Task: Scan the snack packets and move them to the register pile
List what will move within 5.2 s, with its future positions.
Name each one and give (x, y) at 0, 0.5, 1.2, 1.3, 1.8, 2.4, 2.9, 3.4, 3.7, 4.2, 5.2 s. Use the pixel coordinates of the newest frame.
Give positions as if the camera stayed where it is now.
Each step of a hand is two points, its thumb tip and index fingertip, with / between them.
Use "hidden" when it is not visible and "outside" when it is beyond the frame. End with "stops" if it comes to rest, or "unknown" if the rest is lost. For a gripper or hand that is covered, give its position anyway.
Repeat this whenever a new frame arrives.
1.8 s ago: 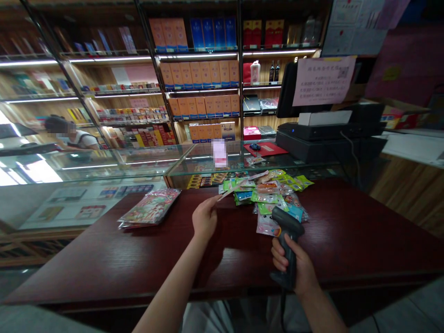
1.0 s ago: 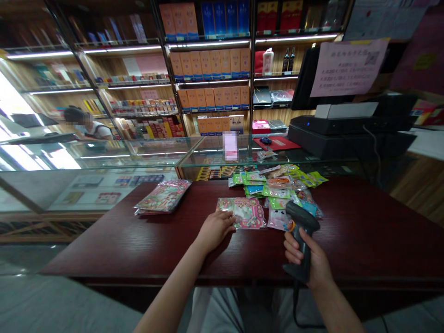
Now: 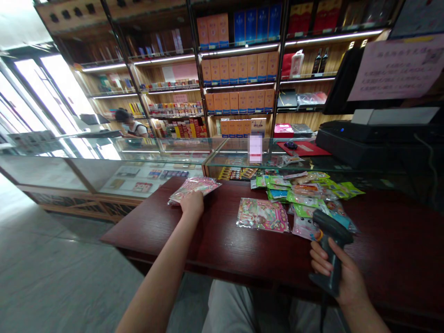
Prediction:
dark gray barcode scanner: (333, 246) (329, 244) (292, 245) (292, 245) (308, 244) (337, 244) (337, 243) (336, 247) (337, 248) (336, 248) (299, 251)
dark pink patterned packet: (195, 189) (237, 180) (243, 187) (243, 187) (243, 186) (264, 192) (265, 211) (264, 215) stops
dark pink patterned packet: hidden (194, 189) (194, 189) (194, 189) (194, 189) (194, 189) (194, 189) (194, 189) (193, 190) (200, 189) (247, 187)
left hand: (198, 197)/(199, 198) (229, 189)/(230, 188) (236, 194)/(236, 193) (236, 194)/(236, 193) (236, 195)/(236, 194) (243, 206)/(251, 197) (257, 226)/(262, 215) (217, 198)/(214, 188) (207, 201)/(201, 192) (199, 201)/(201, 201) (240, 196)/(240, 194)
right hand: (326, 240)/(319, 239) (321, 240)/(318, 245) (276, 244)/(279, 246) (277, 243)/(281, 247) (294, 242)/(294, 240) (332, 237)/(324, 237) (332, 238)/(324, 237) (330, 242)/(322, 240) (329, 243)/(322, 241) (328, 242)/(323, 242) (283, 250)/(285, 250)

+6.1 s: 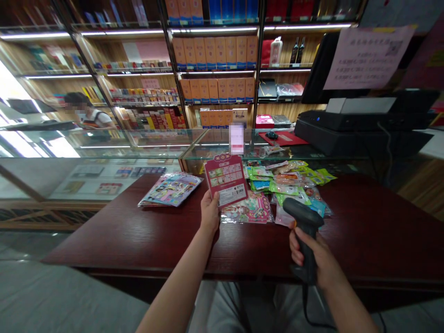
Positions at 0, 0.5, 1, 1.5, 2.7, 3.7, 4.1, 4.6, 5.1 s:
dark gray barcode scanner: (305, 233) (319, 231) (319, 230) (319, 230) (318, 233) (278, 248) (289, 243) (326, 231) (325, 232)
dark pink patterned packet: (226, 180) (247, 189) (251, 202) (250, 205) (255, 210) (255, 210) (255, 210) (255, 210) hidden
purple arched packet: (171, 189) (171, 189) (171, 189) (171, 189) (221, 174) (232, 187) (232, 186) (251, 197) (250, 204)
left hand: (220, 192)/(220, 189) (225, 205)/(236, 195) (232, 216)/(244, 207) (244, 216)/(246, 209) (214, 185)/(214, 181) (229, 197)/(228, 195) (230, 197)/(228, 194) (233, 208)/(241, 199) (242, 218)/(244, 206)
right hand: (294, 229)/(292, 228) (315, 223)/(309, 224) (314, 223)/(309, 225) (314, 225)/(309, 225) (311, 225)/(308, 226) (263, 249)/(265, 251) (275, 244)/(275, 241) (320, 224)/(314, 224) (319, 224)/(312, 223)

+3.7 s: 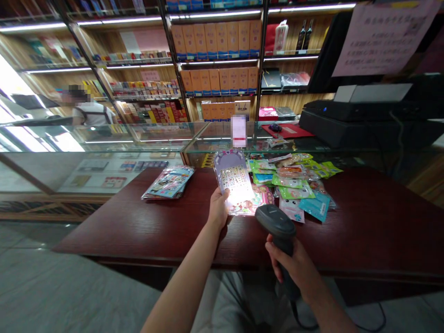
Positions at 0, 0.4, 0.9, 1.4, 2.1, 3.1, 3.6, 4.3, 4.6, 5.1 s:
dark gray barcode scanner: (280, 240) (292, 235) (330, 223) (330, 224) (330, 226) (327, 225) (290, 242) (292, 241) (323, 223) (332, 224)
purple arched packet: (233, 179) (234, 177) (253, 188) (252, 195) (257, 200) (257, 200) (257, 200) (257, 200) (257, 200) hidden
blue arched packet: (169, 182) (169, 182) (169, 182) (169, 182) (166, 182) (239, 176) (239, 179) (238, 180) (224, 171) (256, 188)
left hand: (231, 190)/(230, 187) (232, 189)/(230, 186) (235, 201)/(243, 191) (244, 211)/(246, 199) (177, 189)/(178, 182) (232, 184)/(232, 181) (234, 186)/(234, 183) (233, 186)/(234, 183) (222, 183)/(223, 179) (240, 201)/(252, 190)
right hand: (265, 241)/(267, 242) (277, 235)/(277, 233) (324, 216)/(318, 216) (323, 216)/(316, 215) (323, 220)/(317, 220) (319, 218)/(313, 219) (274, 244)/(275, 242) (277, 242)/(279, 240) (316, 216)/(311, 217) (329, 217)/(320, 218)

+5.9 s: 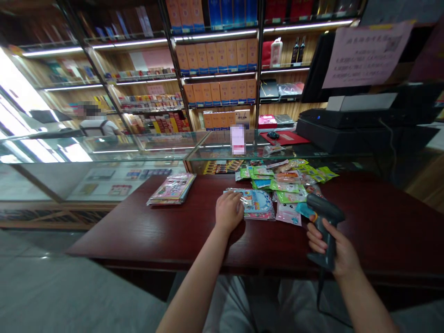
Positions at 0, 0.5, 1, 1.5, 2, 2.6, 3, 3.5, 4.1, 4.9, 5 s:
dark gray barcode scanner: (326, 227) (325, 228) (325, 227) (325, 229) (285, 240) (292, 238) (305, 239) (306, 237) (300, 238) stops
light pink arched packet: (171, 188) (172, 188) (181, 181) (235, 179) (232, 180) (232, 179) (248, 189) (248, 200) (245, 202) stops
yellow arched packet: hidden hidden (170, 189) (170, 189) (170, 189) (170, 189) (170, 189) (170, 189) (170, 189) (175, 188) (179, 186)
left hand: (241, 203)/(244, 195) (180, 195)/(179, 192) (190, 185)/(194, 186) (231, 191)/(233, 191) (229, 192)/(232, 192) (229, 192)/(233, 190) (235, 200)/(242, 193) (241, 210)/(246, 206) (229, 198)/(231, 190) (181, 195)/(184, 196) (182, 193)/(186, 194)
right hand: (320, 221)/(314, 222) (319, 223)/(312, 222) (318, 221)/(313, 221) (318, 225)/(310, 222) (271, 242)/(273, 241) (277, 240)/(279, 238) (290, 239)/(291, 237) (291, 237)/(292, 235) (285, 237)/(285, 234) stops

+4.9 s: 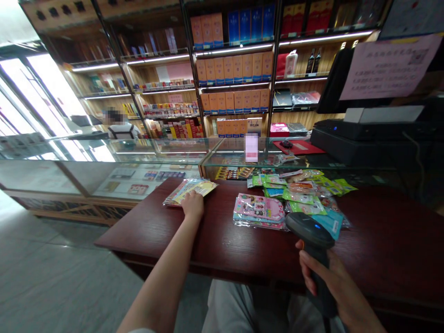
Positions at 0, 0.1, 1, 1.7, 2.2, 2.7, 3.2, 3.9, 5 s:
dark gray barcode scanner: (314, 251) (315, 250) (307, 249) (309, 247) (311, 248) (309, 249) (295, 254) (300, 254) (329, 256)
yellow arched packet: (194, 190) (198, 188) (253, 187) (236, 183) (238, 189) (251, 187) (247, 186) (248, 186) (273, 208)
left hand: (197, 197)/(199, 198) (198, 194)/(201, 196) (244, 195)/(245, 195) (236, 192)/(234, 189) (221, 189)/(244, 189) (249, 195)/(245, 189) (247, 195)/(244, 192) (246, 195)/(243, 192) (259, 227)/(251, 202)
right hand: (299, 249)/(298, 246) (299, 248)/(299, 246) (291, 248)/(294, 251) (293, 245)/(293, 238) (295, 245)/(294, 239) (293, 248)/(293, 241) (279, 259)/(284, 259) (283, 257)/(286, 257) (310, 253)/(308, 251)

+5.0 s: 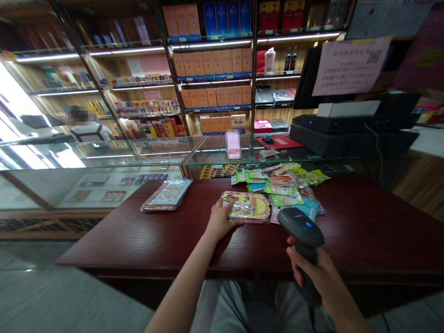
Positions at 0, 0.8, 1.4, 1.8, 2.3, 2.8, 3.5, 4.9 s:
dark gray barcode scanner: (304, 245) (299, 248) (292, 245) (289, 246) (277, 248) (279, 247) (281, 247) (270, 251)
blue arched packet: (168, 193) (165, 196) (176, 193) (211, 177) (225, 186) (209, 186) (206, 194) (223, 188)
left hand: (243, 224)/(234, 200) (200, 198)/(190, 189) (177, 202)/(179, 201) (211, 188)/(212, 189) (224, 197)/(224, 195) (214, 196)/(215, 194) (199, 194)/(211, 187) (224, 199)/(220, 195)
right hand: (287, 245)/(287, 243) (280, 249)/(283, 246) (275, 248)/(277, 244) (273, 249)/(275, 244) (262, 254)/(266, 247) (264, 252)/(266, 246) (266, 251)/(268, 245) (256, 255)/(260, 255)

